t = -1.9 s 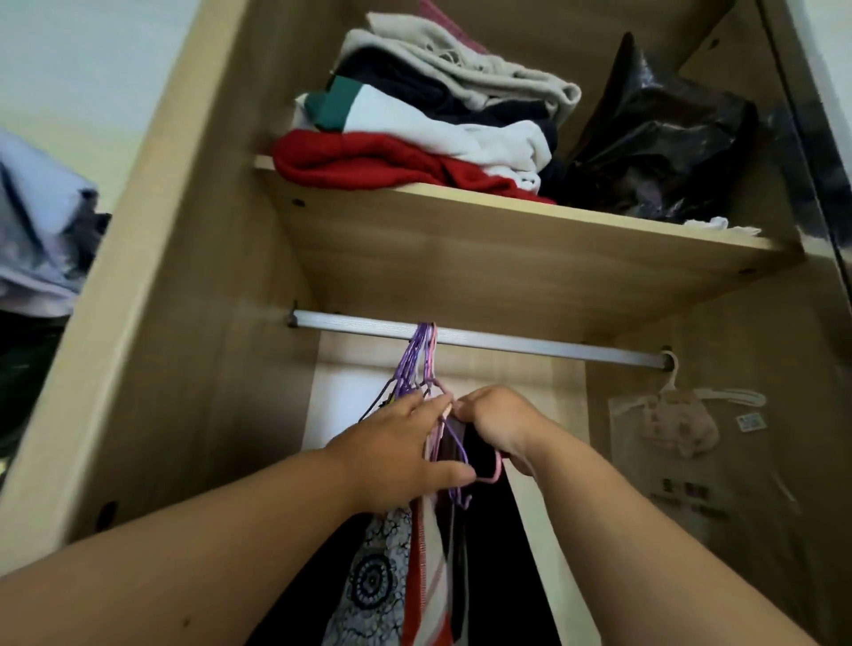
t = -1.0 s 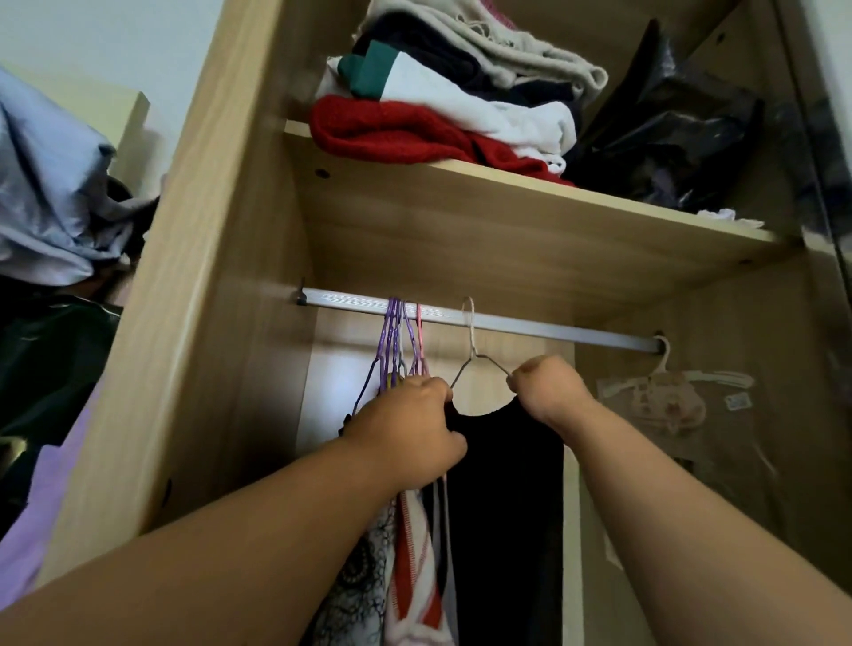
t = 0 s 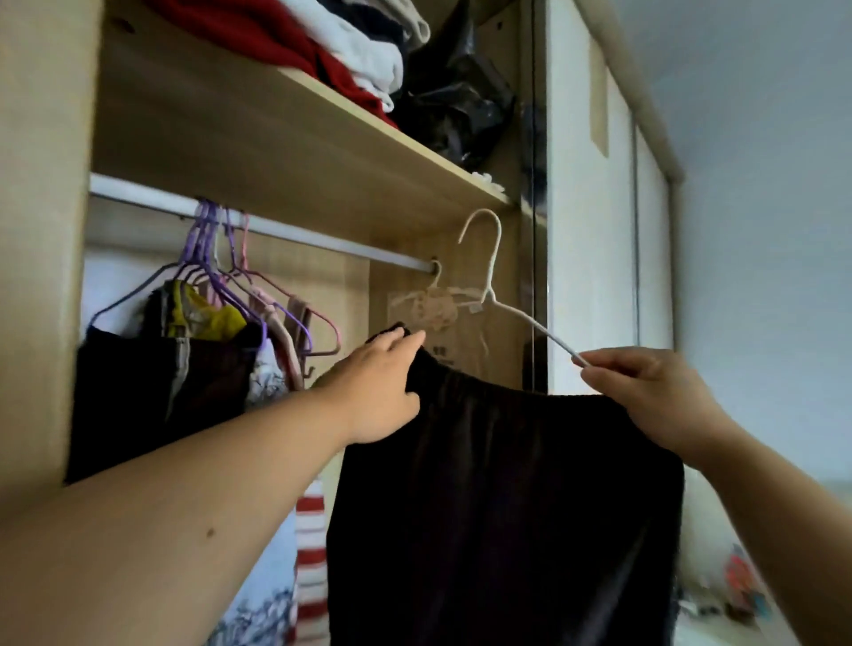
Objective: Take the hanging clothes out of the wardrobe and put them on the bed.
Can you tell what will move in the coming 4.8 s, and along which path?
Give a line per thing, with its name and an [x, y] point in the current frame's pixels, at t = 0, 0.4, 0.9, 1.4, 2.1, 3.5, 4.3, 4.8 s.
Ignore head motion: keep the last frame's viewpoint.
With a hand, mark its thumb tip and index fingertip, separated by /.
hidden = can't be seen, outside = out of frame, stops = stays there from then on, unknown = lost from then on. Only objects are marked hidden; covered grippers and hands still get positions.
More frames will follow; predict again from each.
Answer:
dark elastic-waist garment on white hanger: [499, 519] outside outside hidden hidden hidden hidden hidden
brown tank top on pink hanger: [298, 333] [298, 333] [298, 333] [298, 333] [298, 333] [298, 333] [298, 333] [294, 399]
left hand: [416, 391]/[420, 322] [520, 485]/[521, 504] outside unknown
right hand: [577, 365]/[569, 368] [831, 548]/[843, 559] outside unknown

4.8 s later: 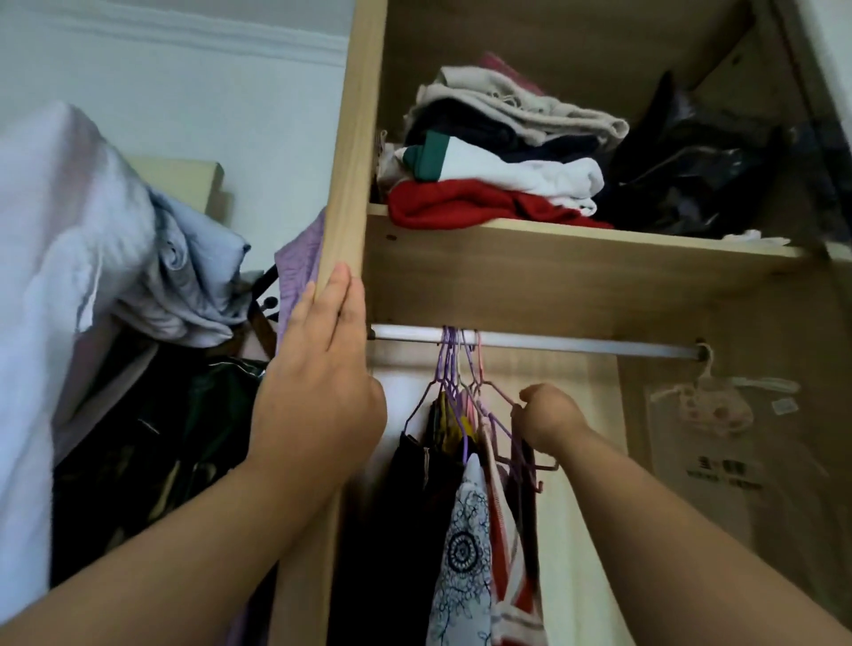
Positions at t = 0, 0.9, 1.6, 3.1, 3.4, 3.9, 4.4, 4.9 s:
brown tank top on pink hanger: [524, 513] outside hidden hidden hidden hidden hidden hidden
left hand: [352, 380]/[345, 286] [461, 477]/[474, 385] outside unknown
right hand: [518, 409]/[522, 410] [737, 481]/[741, 514] unknown

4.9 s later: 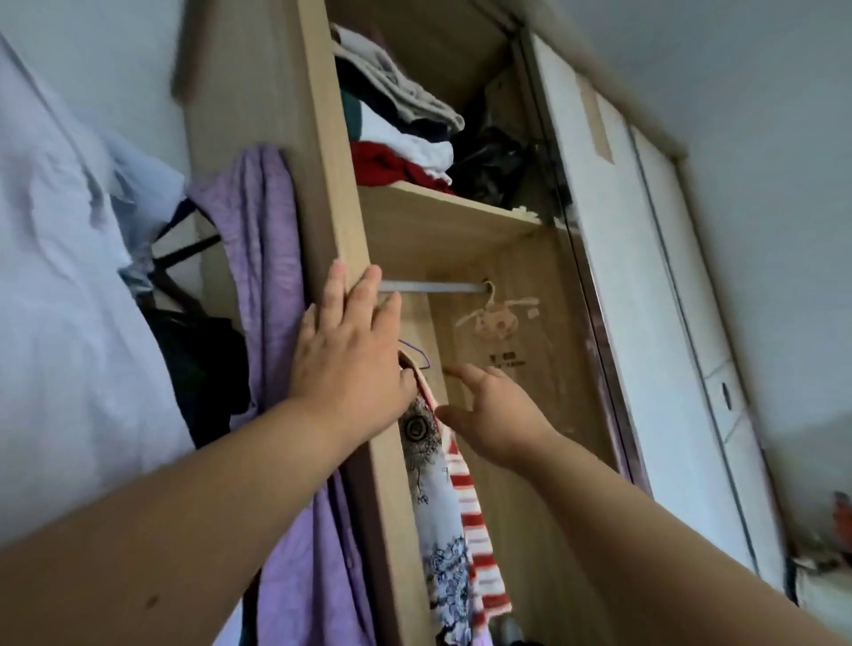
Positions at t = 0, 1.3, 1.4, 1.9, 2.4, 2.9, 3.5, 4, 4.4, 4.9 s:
pink floral dress on purple hanger: hidden [414, 390] [425, 388] [570, 448] outside hidden hidden hidden hidden hidden
left hand: [411, 363]/[394, 283] [385, 304]/[387, 301] [387, 306]/[387, 304] [527, 370]/[520, 333] [611, 479]/[620, 477] outside unknown
right hand: [435, 407]/[442, 361] [438, 302]/[438, 321] [453, 296]/[449, 315] [626, 331]/[618, 337] outside unknown

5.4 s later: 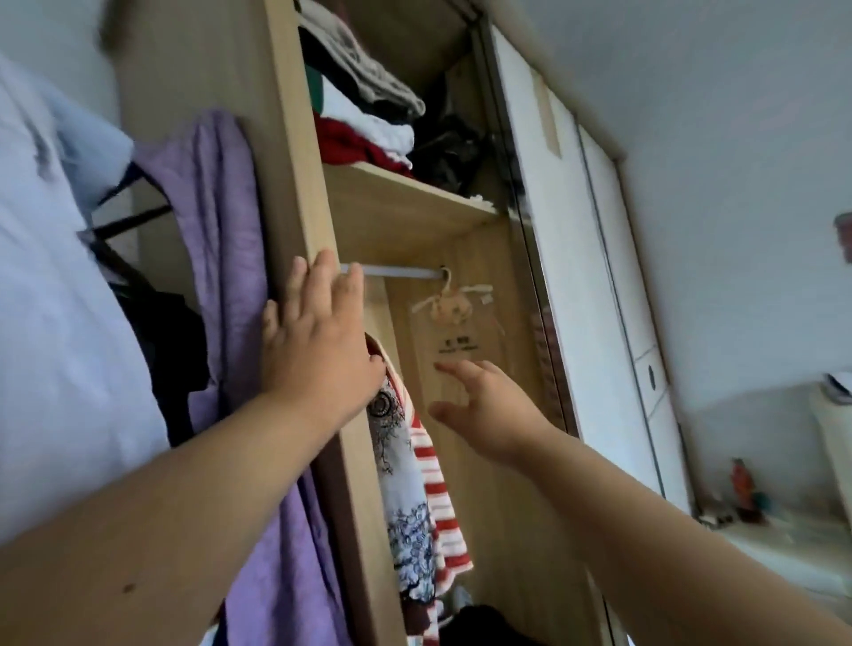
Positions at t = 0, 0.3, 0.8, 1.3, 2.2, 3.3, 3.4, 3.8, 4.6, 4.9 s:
red and white striped shirt on white hanger: [437, 499] [437, 499] [389, 412] [416, 372] [612, 501] hidden hidden hidden hidden hidden
left hand: [373, 347]/[351, 260] [345, 272]/[337, 173] [323, 267]/[330, 174] [326, 268]/[330, 175] [508, 402]/[487, 377] unknown
right hand: [427, 404]/[433, 356] [395, 330]/[403, 307] [364, 327]/[361, 330] [400, 299]/[395, 305] [640, 380]/[640, 390] unknown

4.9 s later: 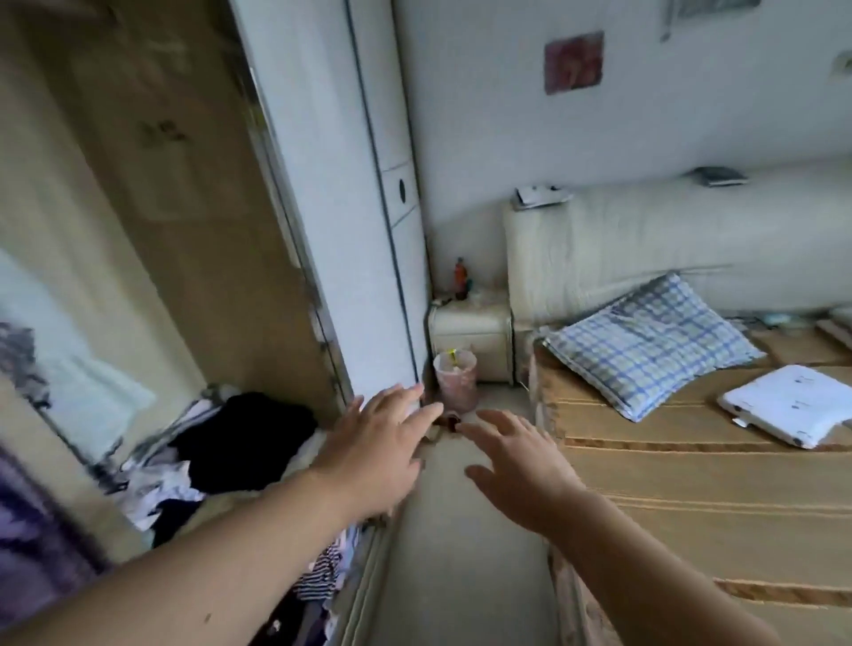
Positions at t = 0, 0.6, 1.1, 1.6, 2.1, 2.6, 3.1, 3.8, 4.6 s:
pale dress with yellow collar on purple hanger: [73, 386] [73, 386] [73, 386] outside outside [62, 126] [245, 224] [419, 482] outside
left hand: [423, 452]/[442, 389] outside outside outside outside outside [131, 119]/[93, 57] [337, 371]/[343, 370] outside
right hand: [463, 462]/[451, 413] [77, 250]/[67, 189] outside outside outside [21, 32]/[53, 61] [276, 121]/[287, 138] [496, 431]/[502, 445] outside

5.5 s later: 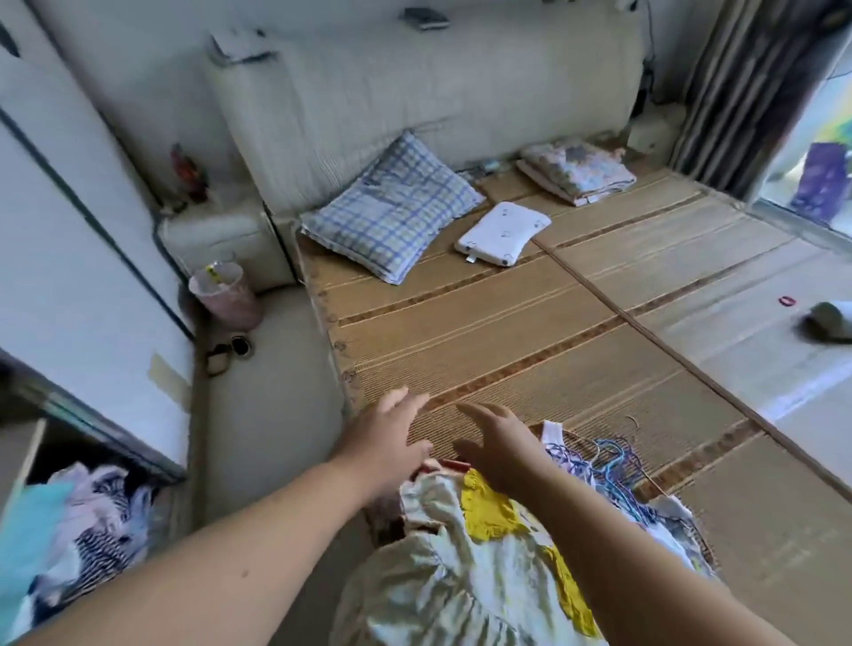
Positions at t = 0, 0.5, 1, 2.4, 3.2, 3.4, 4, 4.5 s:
white patterned blouse with black neckline on purple hanger: hidden hidden hidden hidden outside outside outside [141, 599]
left hand: [430, 436]/[427, 384] outside unknown
right hand: [451, 442]/[456, 398] outside unknown

